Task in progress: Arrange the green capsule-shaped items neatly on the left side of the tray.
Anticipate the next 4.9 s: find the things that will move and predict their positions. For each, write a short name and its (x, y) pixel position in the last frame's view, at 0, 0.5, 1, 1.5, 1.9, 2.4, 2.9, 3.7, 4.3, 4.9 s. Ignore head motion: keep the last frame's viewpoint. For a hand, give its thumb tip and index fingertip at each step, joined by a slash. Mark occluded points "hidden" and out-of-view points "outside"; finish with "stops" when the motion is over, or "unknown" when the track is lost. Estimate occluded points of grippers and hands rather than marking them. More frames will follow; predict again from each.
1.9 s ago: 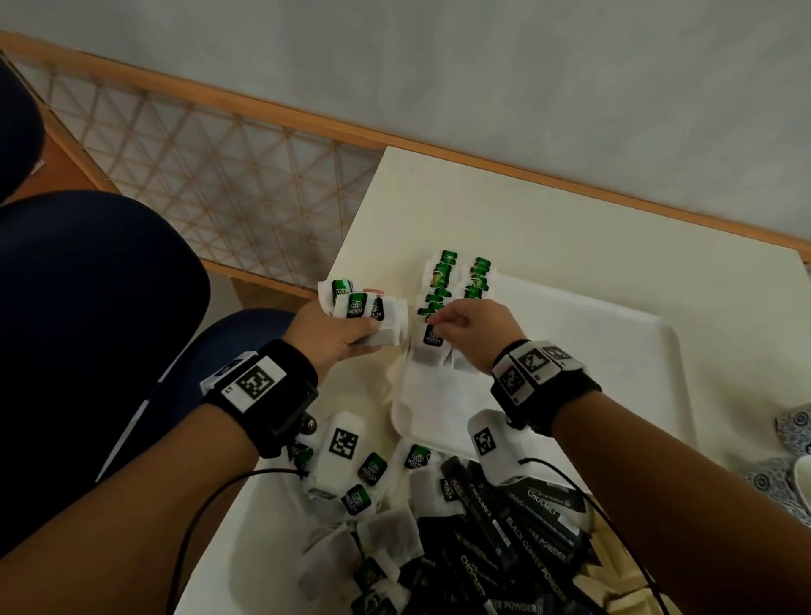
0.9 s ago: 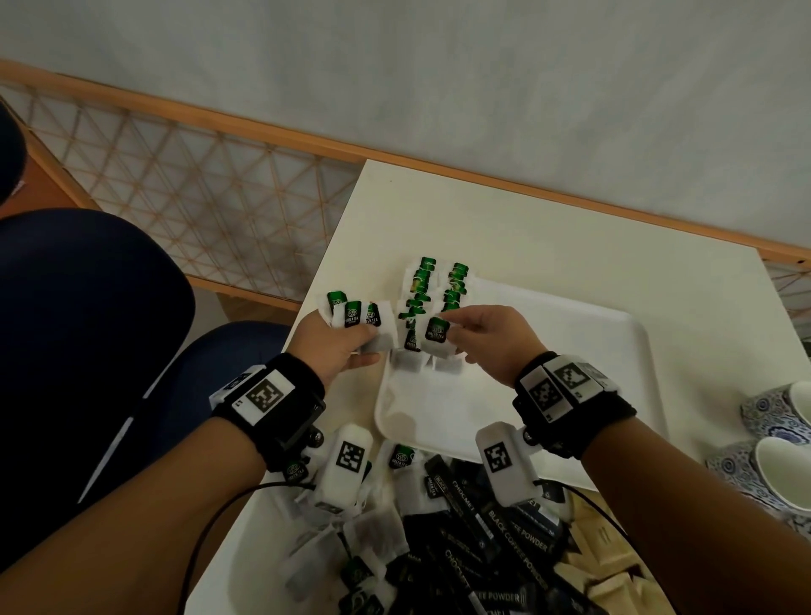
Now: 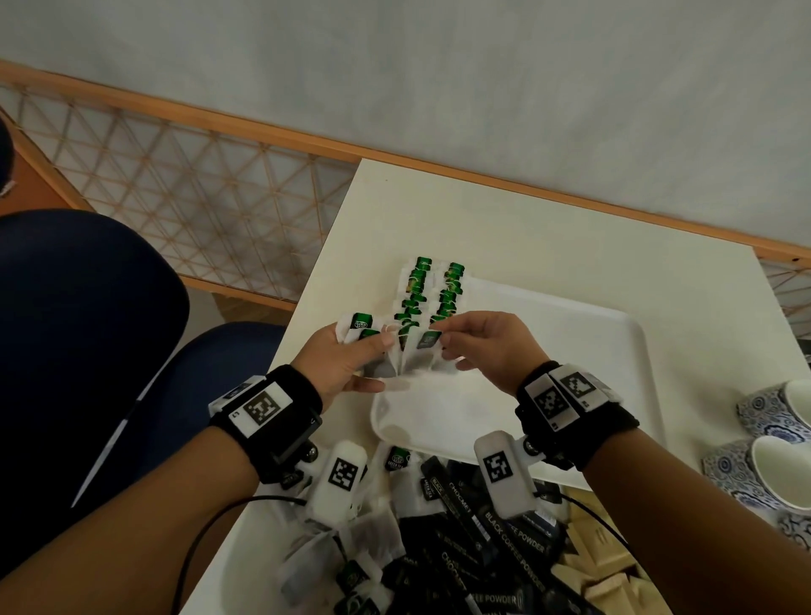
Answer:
bunch of green-tagged tea bags: (369, 341) (344, 322) (368, 337) (339, 334) (378, 357) (399, 364) (382, 340) (360, 331) (387, 337) (346, 333)
green-tagged white tea bag: (423, 350) (443, 359) (441, 354) (441, 354) (441, 354) (441, 354) (441, 354) hidden hidden hidden
green-tagged white tea bag: hidden (374, 323) (408, 348) (407, 371) (404, 351) (404, 351) (404, 351) (404, 351) hidden hidden
green-tagged white tea bag: hidden hidden hidden hidden hidden hidden (395, 352) (420, 370) (443, 363) hidden
green-tagged white tea bag: hidden hidden hidden hidden hidden hidden hidden hidden (397, 346) (396, 381)
left hand: (393, 333)/(396, 328) (363, 308)/(365, 304) (399, 331)/(399, 334) (357, 329)/(359, 324) (393, 362)/(396, 358) (406, 365)/(412, 359) (391, 335)/(398, 327) (378, 322)/(377, 325) (398, 351)/(398, 328) (345, 320)/(350, 325)
right hand: (444, 337)/(433, 332) (461, 344)/(447, 343) (427, 334)/(422, 310) (409, 358)/(393, 353) (433, 327)/(429, 325) (436, 382)/(421, 372) (450, 361)/(460, 319) (429, 364)/(411, 352) (450, 335)/(444, 323) (397, 373)/(384, 363)

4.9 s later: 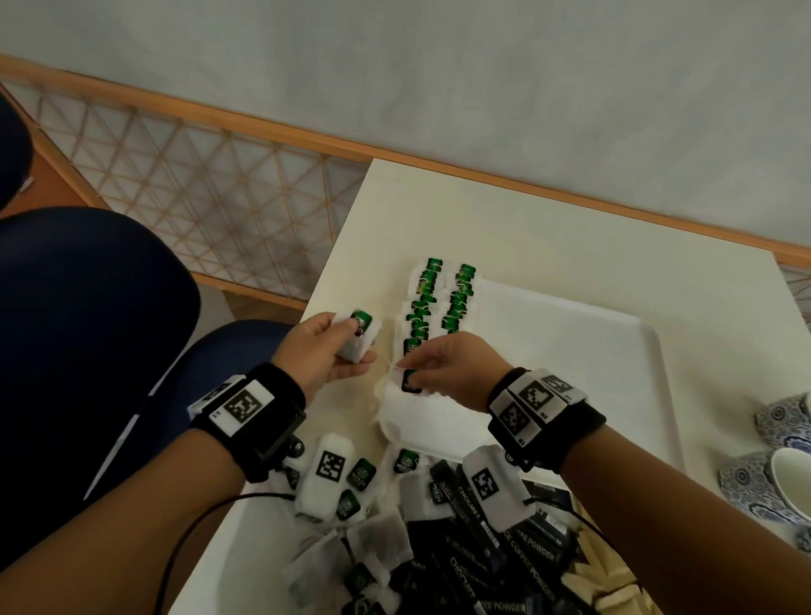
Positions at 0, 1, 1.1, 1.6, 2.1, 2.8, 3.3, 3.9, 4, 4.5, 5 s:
bunch of green-tagged tea bags: (359, 334) (444, 392) (449, 375) stops
green-tagged white tea bag: (408, 383) (414, 365) stops
handful of green-tagged tea bags: hidden hidden hidden hidden hidden hidden (359, 550) (362, 569) (366, 565) (357, 560) (347, 502)
green-tagged white tea bag: hidden hidden hidden hidden hidden hidden hidden hidden hidden (449, 496) (424, 535)
left hand: (358, 321)/(363, 325) (412, 381)/(389, 350) (420, 382)/(381, 346) (421, 381)/(402, 342) (422, 372)/(392, 313) (412, 337)/(402, 285) (378, 432)/(387, 422) outside/(383, 517) (396, 610)/(387, 520) (364, 546)/(364, 538) (358, 536)/(333, 446)
right hand: (410, 376)/(397, 365) (445, 378)/(437, 373) (451, 362)/(443, 358) (443, 391)/(470, 340) (434, 379)/(451, 347) (493, 337)/(481, 308) (461, 423)/(441, 414) (434, 507)/(423, 479) (434, 497)/(428, 487) (455, 483)/(435, 474) (405, 530)/(396, 519)

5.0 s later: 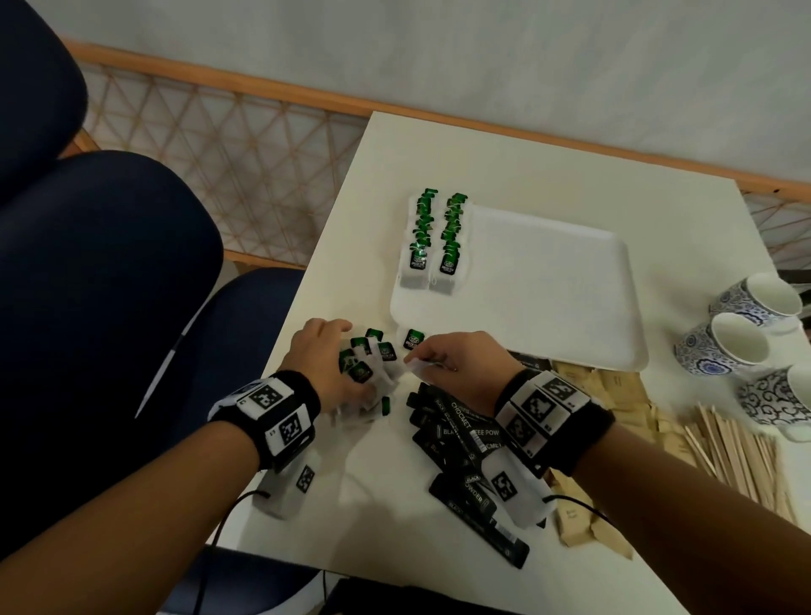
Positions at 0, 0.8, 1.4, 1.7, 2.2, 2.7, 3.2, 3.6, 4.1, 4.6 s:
handful of green-tagged tea bags: (365, 365) (378, 326) (370, 297) (369, 290) (375, 295) (381, 294) (367, 307) (368, 301) (371, 300) (374, 297)
green-tagged white tea bag: (427, 366) (439, 347) (445, 305) (441, 288) (446, 275) hidden hidden hidden (444, 270) (444, 270)
green-tagged white tea bag: (411, 342) (400, 294) (397, 278) (395, 270) (402, 276) (407, 273) (415, 274) (410, 269) stops
green-tagged white tea bag: hidden hidden (418, 341) (418, 341) (418, 341) (418, 341) (418, 341) (418, 341) (418, 341) (430, 321)
left hand: (376, 386)/(351, 327) (385, 322)/(384, 289) (373, 301)/(385, 291) (376, 289)/(384, 285) (378, 294)/(393, 282) (382, 299)/(403, 278) (364, 313)/(382, 294) (365, 307)/(383, 287) (372, 304)/(388, 284) (375, 301)/(387, 277)
right hand: (412, 360)/(405, 359) (469, 333)/(426, 323) (451, 295)/(440, 298) (447, 274)/(437, 275) (451, 260)/(443, 258) (405, 269)/(409, 277) (423, 260)/(412, 260) (417, 257)/(407, 257) (417, 327)/(424, 317) (445, 304)/(424, 305)

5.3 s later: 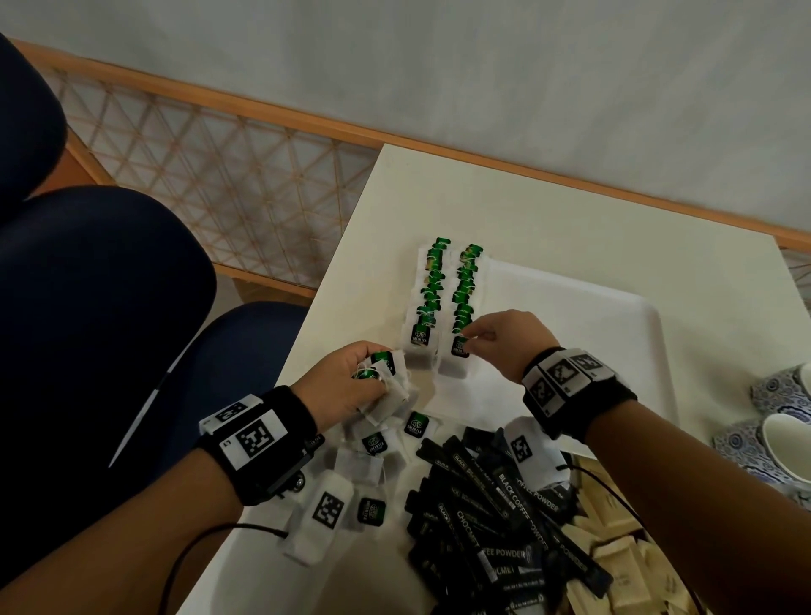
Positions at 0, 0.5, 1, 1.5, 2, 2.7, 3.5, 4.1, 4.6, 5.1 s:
handful of green-tagged tea bags: (383, 380) (393, 380) (365, 375) (375, 392) (364, 402) (381, 395) (390, 388) (383, 376) (402, 361) (394, 371)
green-tagged white tea bag: hidden (417, 369) (443, 351) (428, 348) (403, 365) (419, 350) stops
green-tagged white tea bag: hidden hidden hidden hidden hidden (397, 386) (434, 391) (458, 367) hidden hidden
left hand: (383, 384)/(401, 358) (394, 386)/(412, 359) (367, 376)/(368, 350) (376, 389)/(384, 378) (362, 405)/(374, 392) (376, 399)/(391, 381) (394, 391)/(407, 367) (385, 377)/(394, 354) (403, 363)/(414, 334) (398, 377)/(415, 337)
right hand: (466, 337)/(460, 331) (417, 403)/(409, 337) (452, 353)/(453, 334) (438, 343)/(426, 346) (411, 353)/(404, 354) (428, 337)/(422, 333) (439, 374)/(423, 369) (471, 355)/(468, 352) (408, 397)/(403, 338) (418, 363)/(413, 337)

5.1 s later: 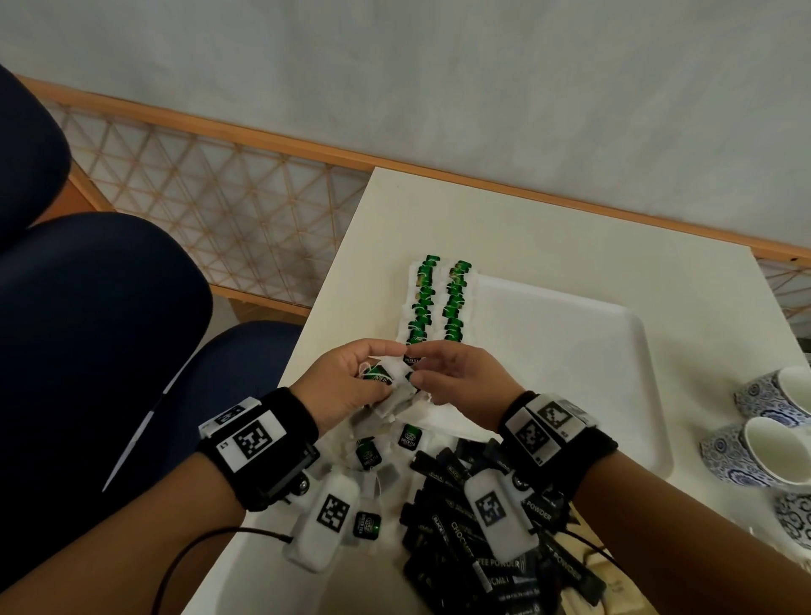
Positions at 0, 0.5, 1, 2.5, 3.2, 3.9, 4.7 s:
handful of green-tagged tea bags: (387, 384) (355, 378) (367, 382) (412, 375) (412, 381) (410, 374) (414, 368)
green-tagged white tea bag: (411, 369) (429, 381) (413, 377) hidden hidden hidden hidden
left hand: (390, 390)/(406, 351) (363, 374)/(360, 347) (377, 379)/(374, 367) (418, 390)/(411, 348) (426, 399)/(406, 359) (426, 387)/(393, 330) (410, 389)/(403, 332)
right hand: (409, 376)/(404, 350) (435, 366)/(420, 364) (409, 350)/(399, 348) (414, 399)/(419, 391) (437, 404)/(461, 394) (434, 399)/(473, 359) (428, 395)/(449, 353)

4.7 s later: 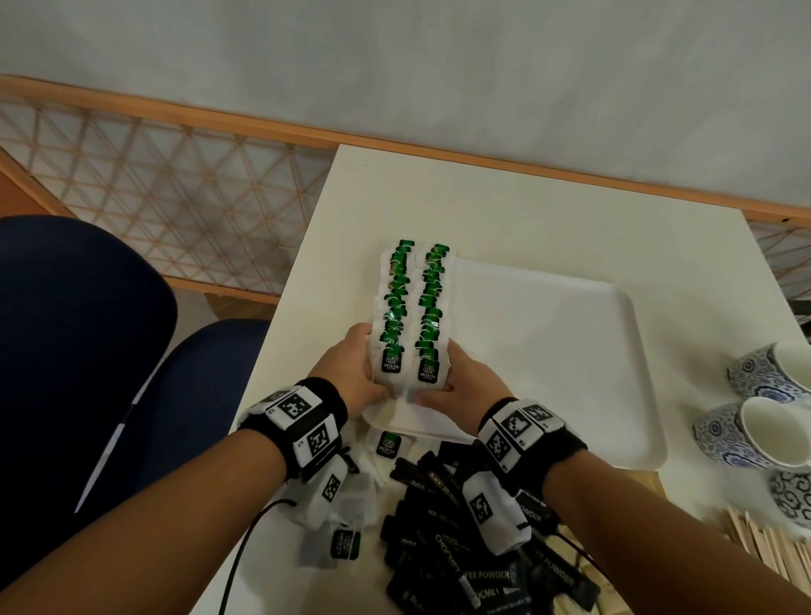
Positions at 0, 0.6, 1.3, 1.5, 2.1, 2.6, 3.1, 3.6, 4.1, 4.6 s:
green-tagged white tea bag: (388, 448) (386, 449) (403, 437) (400, 433) (398, 432) (393, 401) (389, 384) stops
green-tagged white tea bag: hidden (346, 505) (345, 479) (336, 436) (355, 421) (344, 407) (324, 397) (363, 395) (414, 410) (428, 393)
left hand: (387, 391)/(376, 329) (329, 506)/(327, 479) (351, 468)/(336, 467) (342, 433)/(355, 424) (386, 426)/(397, 388) (386, 409)/(370, 410) (321, 402)/(339, 372) (350, 409)/(370, 359) (354, 418)/(369, 395) (335, 566)/(323, 507)
right hand: (407, 397)/(428, 347) (394, 436)/(381, 421) (402, 429)/(403, 435) (406, 422)/(398, 406) (412, 420)/(372, 397) (403, 392)/(394, 379) (397, 367)/(387, 360) (370, 408)/(348, 393) (421, 398)/(406, 395) (435, 377)/(435, 369)

